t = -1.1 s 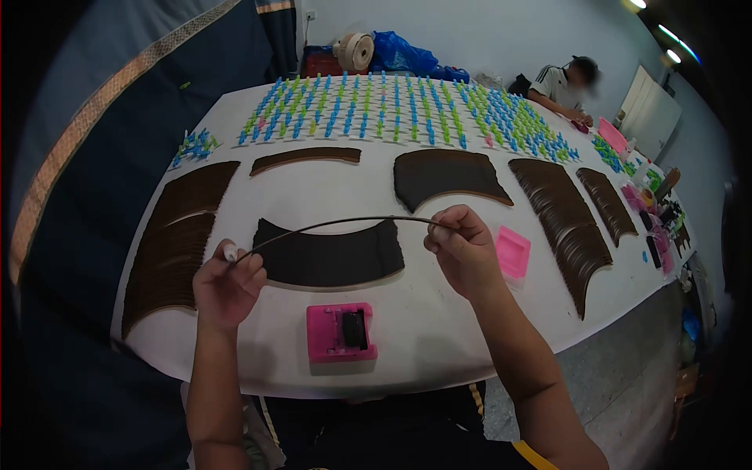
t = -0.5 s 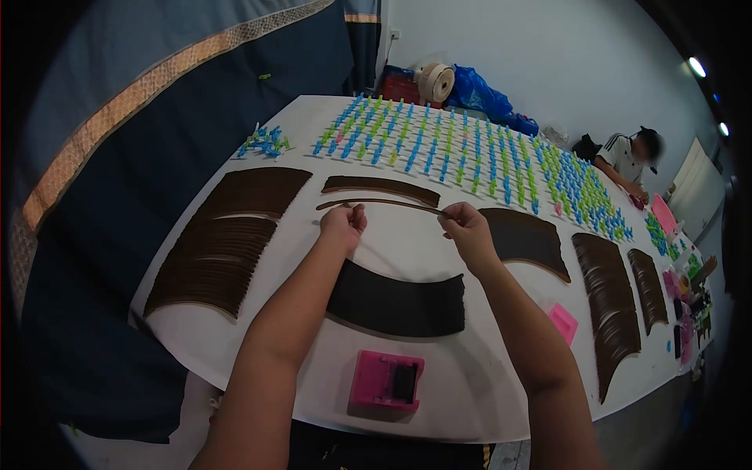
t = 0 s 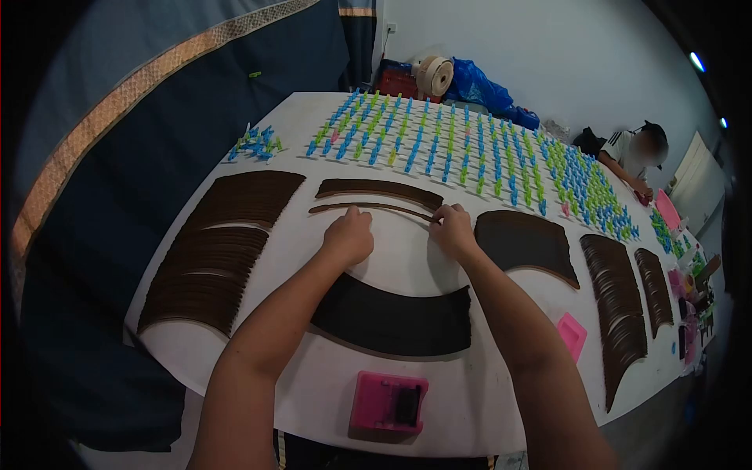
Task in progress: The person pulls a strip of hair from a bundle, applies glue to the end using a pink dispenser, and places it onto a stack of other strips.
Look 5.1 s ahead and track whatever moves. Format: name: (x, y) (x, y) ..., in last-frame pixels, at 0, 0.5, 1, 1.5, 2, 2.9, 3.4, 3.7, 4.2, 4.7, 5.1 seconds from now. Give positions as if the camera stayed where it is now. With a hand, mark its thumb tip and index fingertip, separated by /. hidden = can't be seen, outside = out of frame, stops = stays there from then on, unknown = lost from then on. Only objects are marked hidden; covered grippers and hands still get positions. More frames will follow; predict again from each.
left hand: (367, 234)/(362, 226) (372, 229)/(362, 211) (374, 222)/(364, 205) (375, 222)/(363, 205) (360, 224)/(336, 204) (343, 261)/(336, 242) (311, 347)/(310, 332) (316, 344)/(314, 330) (310, 339)/(308, 331) (308, 341)/(306, 337) (311, 352)/(310, 347)
right hand: (432, 226)/(434, 217) (415, 247)/(430, 235) (412, 235)/(431, 222) (411, 234)/(431, 218) (411, 235)/(431, 217) (443, 358)/(446, 340) (449, 353)/(453, 344) (448, 352)/(452, 344) (443, 353)/(449, 346) (443, 352)/(449, 346) (452, 351)/(458, 352)

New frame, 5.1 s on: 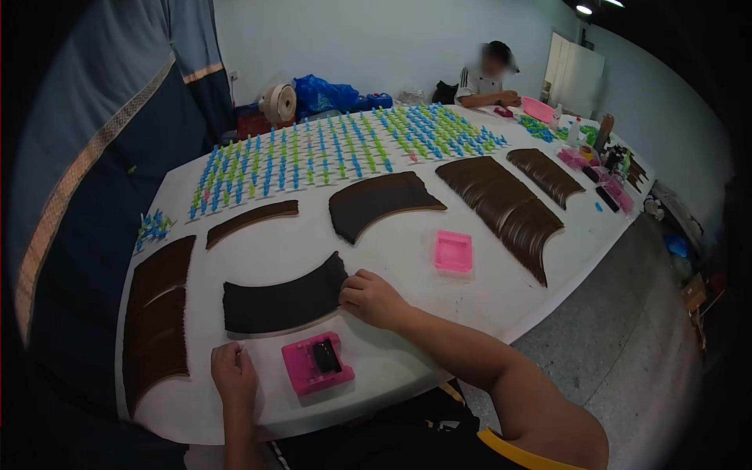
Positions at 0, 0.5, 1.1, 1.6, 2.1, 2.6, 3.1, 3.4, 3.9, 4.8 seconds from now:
thin curved brown strip: hidden hidden hidden (263, 339) (238, 328) (239, 314) (236, 311) (232, 329) (272, 365) (335, 347)
left hand: (242, 353)/(240, 350) (241, 350)/(239, 348) (239, 351)/(237, 347) (289, 332)/(285, 324) (276, 348)/(284, 343) (279, 352)/(286, 356) (277, 351)/(283, 357) (278, 356)/(283, 359) (298, 365)/(304, 361) (302, 363)/(310, 357)
right hand: (344, 305)/(347, 302) (345, 307)/(347, 301) (348, 303)/(347, 299) (320, 317)/(323, 310) (323, 344)/(319, 340) (315, 354)/(315, 348) (317, 351)/(309, 346) (322, 350)/(314, 346) (345, 344)/(330, 348) (413, 315)/(400, 317)

